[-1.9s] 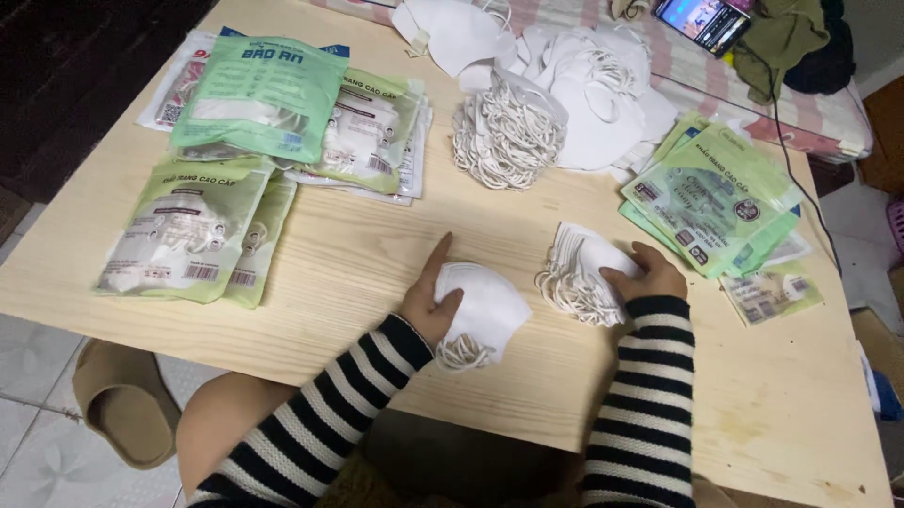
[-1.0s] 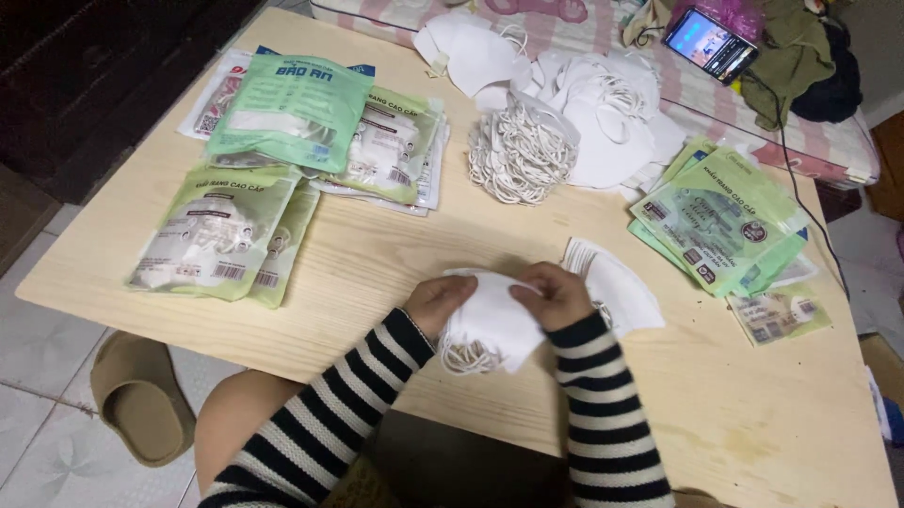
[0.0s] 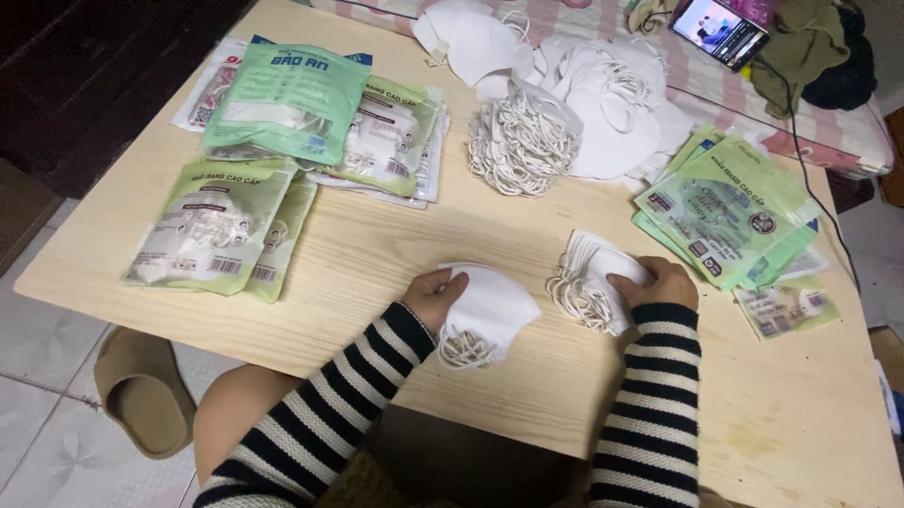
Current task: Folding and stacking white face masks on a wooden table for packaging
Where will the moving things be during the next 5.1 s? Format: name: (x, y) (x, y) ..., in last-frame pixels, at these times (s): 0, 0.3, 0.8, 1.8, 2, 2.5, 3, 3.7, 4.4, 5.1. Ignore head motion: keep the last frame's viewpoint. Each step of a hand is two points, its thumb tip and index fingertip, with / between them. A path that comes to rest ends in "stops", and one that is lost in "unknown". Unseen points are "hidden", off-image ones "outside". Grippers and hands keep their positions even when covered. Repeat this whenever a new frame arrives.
folded white face mask: (610, 284) (609, 280) (608, 282) (499, 321) (495, 320) (497, 320) hidden hidden hidden hidden
folded white face mask: hidden hidden hidden (627, 286) (627, 286) (627, 286) (627, 286) (624, 281) (593, 295) (501, 309)
left hand: (468, 275)/(473, 275) (470, 273)/(474, 272) (467, 272)/(470, 273) (465, 272)/(479, 280) (477, 277)/(488, 286) (467, 273)/(480, 289) (476, 284)/(479, 277) (476, 292)/(486, 276) (474, 272)/(478, 272) (471, 278)/(474, 275)
right hand: (611, 276)/(641, 262) (612, 277)/(639, 268) (613, 276)/(634, 265) (504, 287)/(509, 266) (498, 287)/(504, 269) (505, 288)/(510, 268) (615, 262)/(626, 249) (616, 283)/(640, 263) (597, 282)/(614, 266) (601, 267)/(620, 251)

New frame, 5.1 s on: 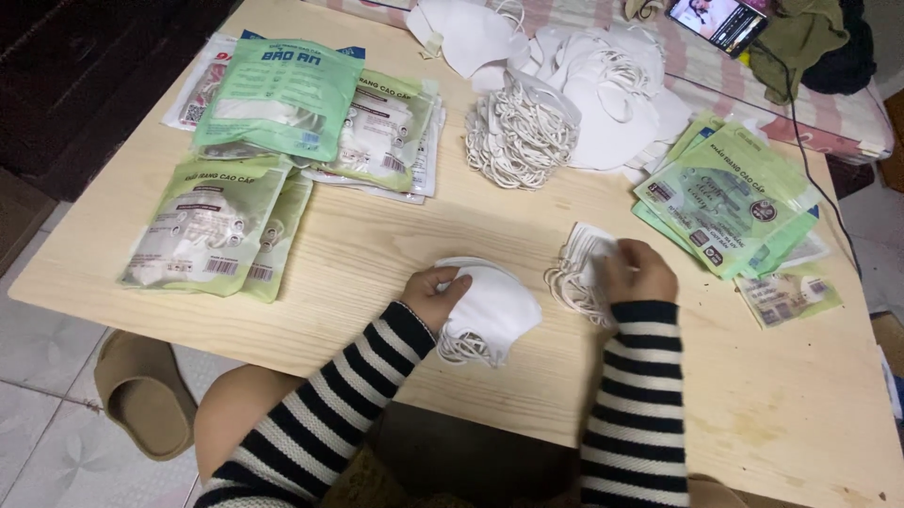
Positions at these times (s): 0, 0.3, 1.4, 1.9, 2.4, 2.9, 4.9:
folded white face mask: (593, 268) (604, 273) (611, 269) (502, 308) (496, 308) (521, 306) hidden
right hand: (598, 259)/(616, 242) (608, 275)/(636, 257) (654, 253)/(660, 254) (516, 273)/(522, 262) (511, 272)/(515, 265) (540, 267)/(545, 259) outside

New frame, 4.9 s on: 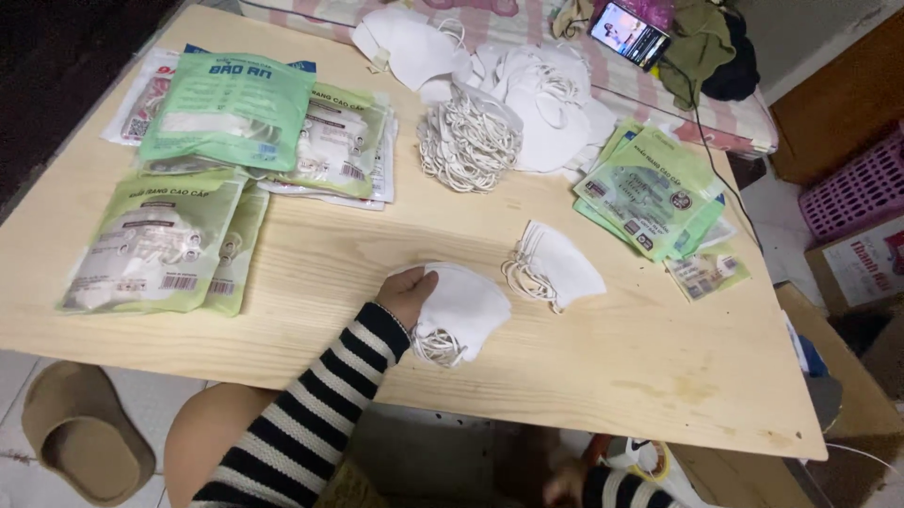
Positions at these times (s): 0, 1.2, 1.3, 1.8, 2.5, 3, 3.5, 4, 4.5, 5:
folded white face mask: (566, 265) (511, 275) (475, 295) (464, 298) hidden hidden hidden hidden hidden hidden
folded white face mask: hidden hidden (566, 254) (566, 254) (549, 260) (550, 253) (466, 298) (461, 296) (459, 297) hidden
left hand: (436, 275)/(441, 276) (428, 262)/(437, 263) (425, 259)/(434, 258) (437, 266)/(446, 262) (433, 267)/(442, 263) (430, 269)/(437, 265) (421, 261)/(434, 265) (428, 262)/(437, 262) (420, 264)/(431, 266) (432, 276)/(440, 266)
right hand: outside (521, 251)/(530, 235) (483, 268)/(494, 257) (468, 276)/(474, 262) (554, 264)/(575, 243) (575, 243)/(587, 225) (475, 279)/(483, 262) (476, 265)/(480, 255) (471, 269)/(475, 260) (551, 256)/(569, 232)

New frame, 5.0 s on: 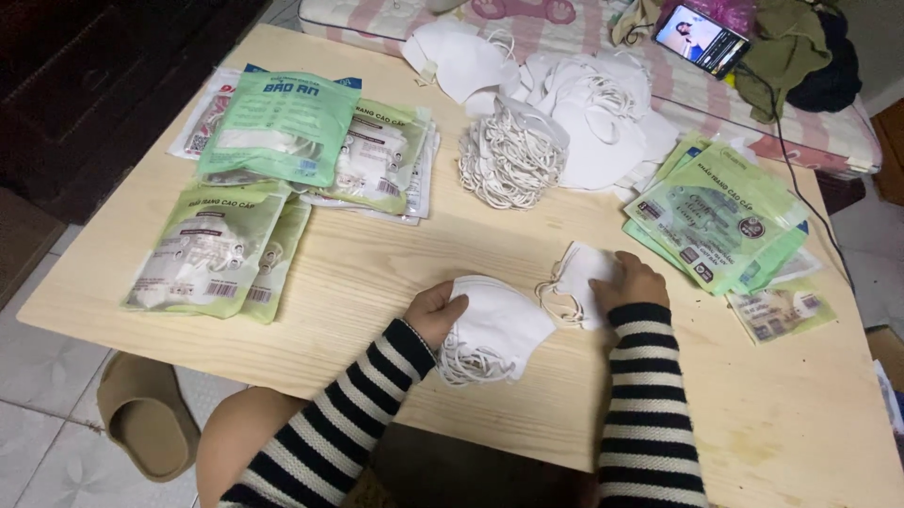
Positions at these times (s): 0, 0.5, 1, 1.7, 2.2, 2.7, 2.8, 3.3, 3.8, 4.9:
folded white face mask: (585, 282) (586, 283) (598, 278) (506, 317) (502, 323) hidden hidden hidden hidden hidden
folded white face mask: hidden hidden hidden (601, 273) (601, 273) (590, 275) (588, 274) (584, 272) (506, 323) hidden
left hand: (466, 294)/(475, 284) (469, 304)/(467, 260) (473, 303)/(483, 290) (471, 288)/(480, 304) (478, 290)/(484, 297) (471, 285)/(474, 269) (458, 278)/(471, 268) (465, 288)/(476, 290) (471, 286)/(481, 286) (460, 284)/(465, 276)
right hand: (594, 281)/(617, 256) (609, 276)/(616, 268) (630, 267)/(645, 251) (524, 286)/(529, 278) (510, 296)/(514, 285) (599, 281)/(623, 260) (597, 283)/(623, 261) (609, 262)/(615, 254) (515, 294)/(520, 284) (607, 285)/(629, 255)

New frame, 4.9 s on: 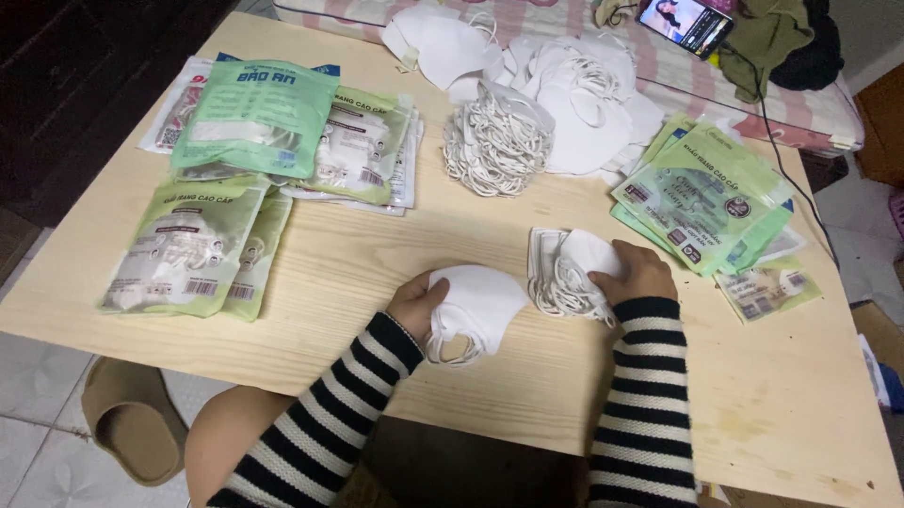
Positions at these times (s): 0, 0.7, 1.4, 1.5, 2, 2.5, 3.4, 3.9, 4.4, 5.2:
folded white face mask: (588, 268) (494, 306) (479, 305) (476, 305) (484, 317) hidden hidden hidden hidden hidden
folded white face mask: hidden (599, 272) (599, 272) (599, 272) (599, 272) (594, 271) (586, 271) (502, 305) (483, 315) hidden
folded white face mask: hidden hidden hidden hidden hidden hidden hidden (600, 269) (600, 269) (516, 294)
right hand: (593, 273)/(614, 242) (509, 284)/(516, 259) (500, 278)/(506, 270) (497, 277)/(503, 269) (496, 291)/(502, 279) (568, 248)/(573, 239) (594, 269)/(619, 261) (511, 286)/(523, 266) (491, 293)/(496, 278) (534, 268)/(539, 255)

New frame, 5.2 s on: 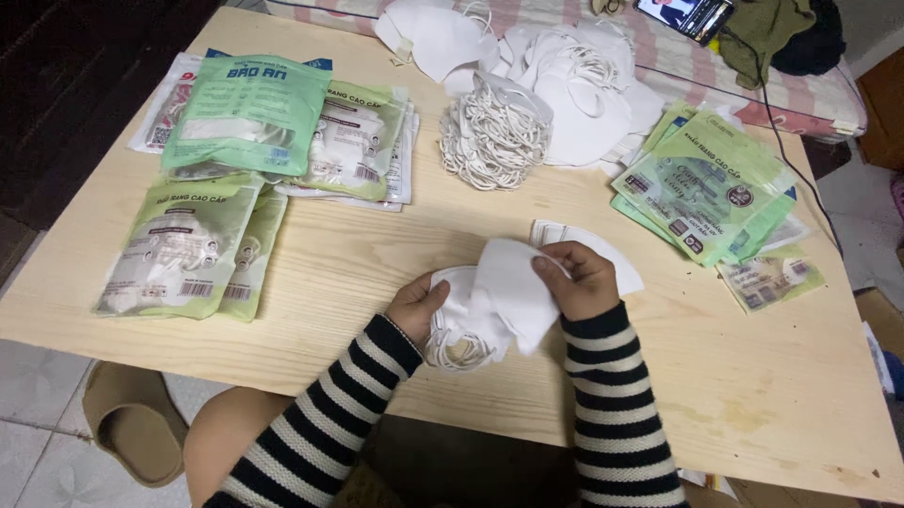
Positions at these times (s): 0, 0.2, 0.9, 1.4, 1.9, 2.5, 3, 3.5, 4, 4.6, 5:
folded white face mask: (517, 289) (491, 313) hidden hidden hidden hidden hidden hidden hidden hidden hidden
folded white face mask: (606, 255) (606, 255) (591, 263) (585, 256) (479, 312) (471, 313) hidden hidden hidden hidden hidden
left hand: (449, 279)/(458, 270) (449, 280)/(455, 270) (455, 288)/(460, 268) (451, 298)/(470, 285) (452, 277)/(460, 278) (448, 277)/(459, 279) (446, 275)/(456, 277) (446, 270)/(460, 276) (442, 271)/(458, 279) (465, 293)/(468, 282) (471, 306)/(469, 263)
right hand: (534, 262)/(539, 249) (501, 282)/(507, 270) (594, 266)/(628, 243) (618, 237)/(631, 231) (491, 282)/(497, 263) (490, 278)/(486, 283) (495, 279)/(492, 275) (493, 277)/(491, 274) (496, 281)/(498, 273) (486, 290)/(488, 281) (484, 283)/(486, 279)

